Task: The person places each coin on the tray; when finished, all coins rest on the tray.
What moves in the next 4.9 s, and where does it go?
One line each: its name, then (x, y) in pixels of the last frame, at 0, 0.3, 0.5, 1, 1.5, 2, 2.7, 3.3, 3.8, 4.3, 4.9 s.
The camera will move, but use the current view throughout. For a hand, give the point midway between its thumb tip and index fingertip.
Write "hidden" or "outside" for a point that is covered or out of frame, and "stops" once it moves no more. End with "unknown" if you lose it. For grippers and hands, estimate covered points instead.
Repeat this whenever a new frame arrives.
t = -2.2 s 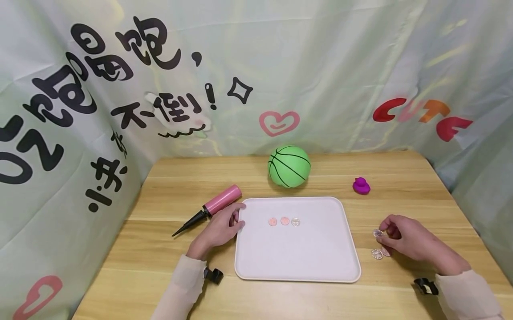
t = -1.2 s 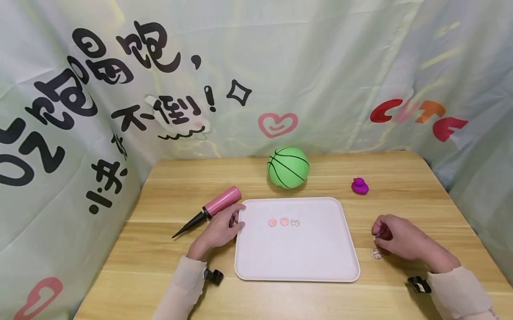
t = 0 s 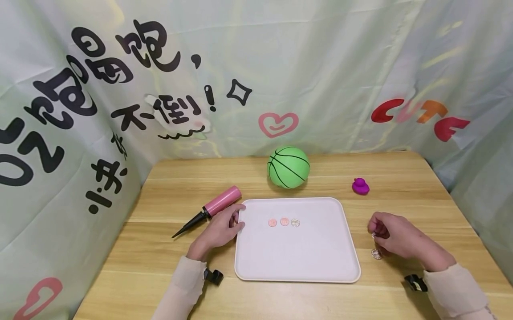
pale silvery white coin: (374, 235) (373, 235) (374, 234) (373, 235) (373, 235) (371, 233) (369, 230) (366, 229) (363, 231) (355, 230) (313, 228)
right hand: (381, 236) (380, 237) (380, 237) (379, 238) (378, 238) (378, 236) (374, 231) (372, 231) (368, 234) (358, 231) (317, 225)

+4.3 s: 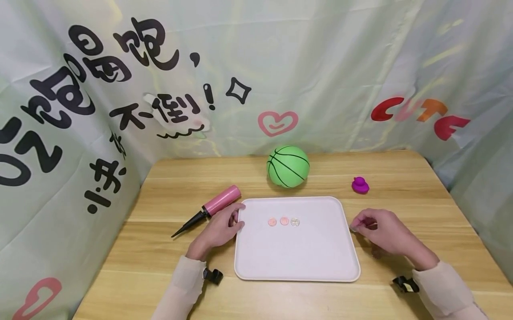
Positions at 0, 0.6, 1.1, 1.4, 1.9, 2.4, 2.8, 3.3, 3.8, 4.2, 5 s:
pale silvery white coin: (354, 229) (313, 227) (284, 228) (274, 231) stops
right hand: (358, 230) (317, 225) (289, 225) (280, 227) (279, 226) (288, 220) (301, 217) (319, 217) (344, 225) (365, 232) (386, 248)

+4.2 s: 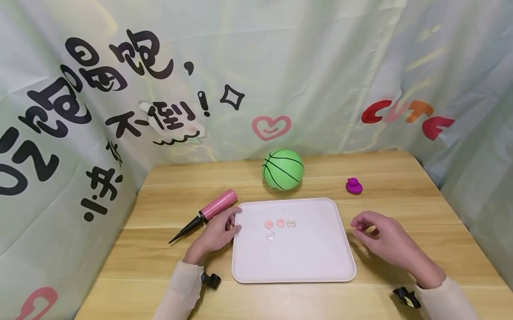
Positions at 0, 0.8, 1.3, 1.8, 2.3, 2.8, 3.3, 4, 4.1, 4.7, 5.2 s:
pink coin: (380, 248) (380, 248) (380, 248) (377, 248) (376, 243) (368, 225) (343, 215) (302, 219) (299, 220) (282, 225) (276, 231)
right hand: (358, 231) (380, 247) (380, 248) (377, 248) (376, 244) (375, 227) (349, 217) (309, 219) (306, 221) (289, 228) (284, 234)

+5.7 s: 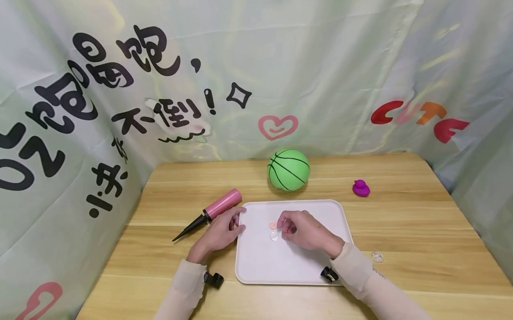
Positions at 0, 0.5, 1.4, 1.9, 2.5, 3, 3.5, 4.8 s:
right hand: (286, 235) (291, 235) (293, 233) (298, 229) (319, 233) (343, 235) (359, 245) (384, 259)

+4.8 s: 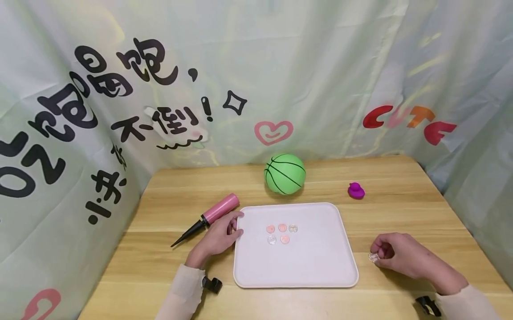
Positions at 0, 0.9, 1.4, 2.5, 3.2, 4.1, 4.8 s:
white coin with dark cartoon pattern: (374, 257) (370, 255) (363, 248) (361, 249) (360, 249) (354, 245) (331, 235)
right hand: (380, 260) (375, 257) (366, 250) (364, 251) (364, 252) (360, 249) (336, 237)

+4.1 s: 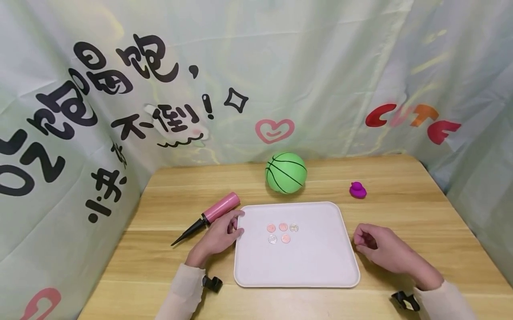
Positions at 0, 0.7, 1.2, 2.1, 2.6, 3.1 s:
white coin with dark cartoon pattern: (356, 244) (332, 235) (310, 230) (295, 235) (296, 239) (296, 239)
right hand: (362, 249) (338, 237) (316, 230) (299, 233) (300, 229) (305, 230)

